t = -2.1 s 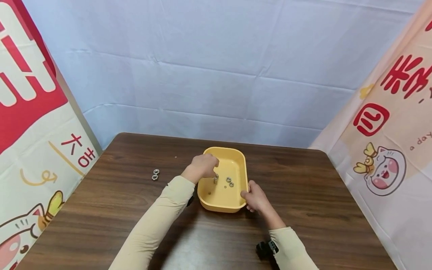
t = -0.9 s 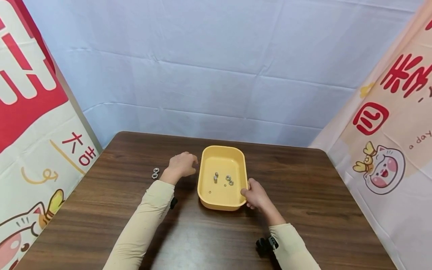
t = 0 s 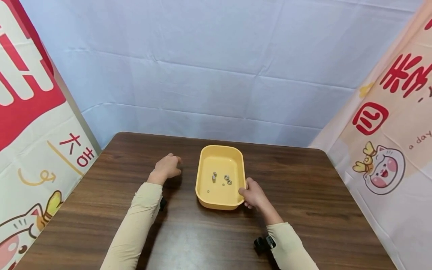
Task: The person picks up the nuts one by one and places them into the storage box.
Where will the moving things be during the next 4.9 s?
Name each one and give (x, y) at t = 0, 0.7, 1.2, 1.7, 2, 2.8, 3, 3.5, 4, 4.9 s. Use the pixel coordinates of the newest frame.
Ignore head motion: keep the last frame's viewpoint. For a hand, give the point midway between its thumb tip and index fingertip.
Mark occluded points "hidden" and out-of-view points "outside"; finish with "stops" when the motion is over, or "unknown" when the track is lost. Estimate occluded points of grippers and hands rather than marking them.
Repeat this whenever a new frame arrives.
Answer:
tiny metal nut: (175, 156) (175, 156) hidden hidden hidden hidden hidden hidden hidden (187, 166)
left hand: (186, 167) (179, 163) (181, 159) (181, 158) (182, 157) (181, 158) (182, 159) (183, 159) (182, 162) (193, 164)

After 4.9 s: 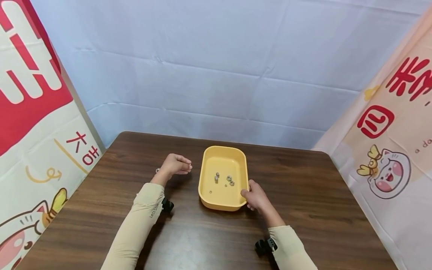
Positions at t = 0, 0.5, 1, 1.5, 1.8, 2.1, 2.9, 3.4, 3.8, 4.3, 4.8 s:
tiny metal nut: (190, 167) (196, 168) hidden hidden hidden hidden hidden (225, 160) stops
left hand: (196, 164) (201, 167) (208, 168) (212, 171) (215, 169) (217, 168) (221, 170) (221, 168) (225, 171) (230, 177) (229, 178)

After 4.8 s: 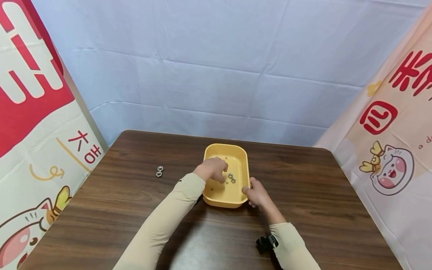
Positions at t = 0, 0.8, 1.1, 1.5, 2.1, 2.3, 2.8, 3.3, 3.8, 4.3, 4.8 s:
left hand: (230, 175) (225, 173) (223, 173) (217, 171) (204, 172) (200, 172) (188, 173) (176, 172) (170, 173) (165, 172) (163, 174)

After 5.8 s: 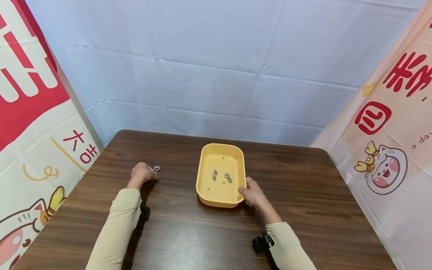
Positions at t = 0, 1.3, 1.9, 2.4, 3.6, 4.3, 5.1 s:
large silver hex nut: (155, 173) (163, 173) (175, 172) (183, 169) (205, 165) (215, 173) (217, 179)
left hand: (162, 177) (168, 176) (180, 174) (188, 171) (210, 166) (221, 170) (221, 173)

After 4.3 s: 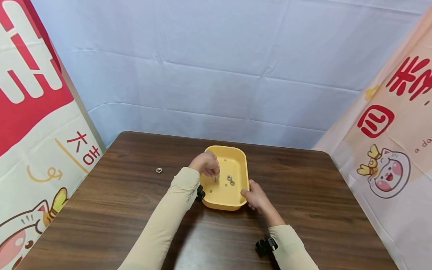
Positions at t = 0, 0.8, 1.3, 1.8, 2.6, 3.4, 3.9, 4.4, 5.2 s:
large silver hex nut: (217, 175) (220, 181) (219, 187) stops
left hand: (223, 172) (224, 175) (229, 173) (233, 174) (220, 174) (205, 174) (193, 172) (180, 171) (170, 170)

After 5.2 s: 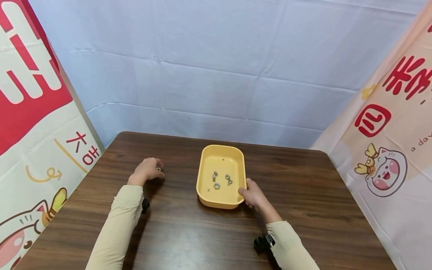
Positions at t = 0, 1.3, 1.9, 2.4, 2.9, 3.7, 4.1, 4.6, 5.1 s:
large silver hex nut: (159, 170) (158, 170) (162, 170) (165, 171) (176, 172) (193, 174) (199, 174) (208, 174) (214, 173)
left hand: (169, 170) (165, 172) (167, 171) (171, 172) (181, 175) (198, 178) (205, 178) (213, 177) (219, 177)

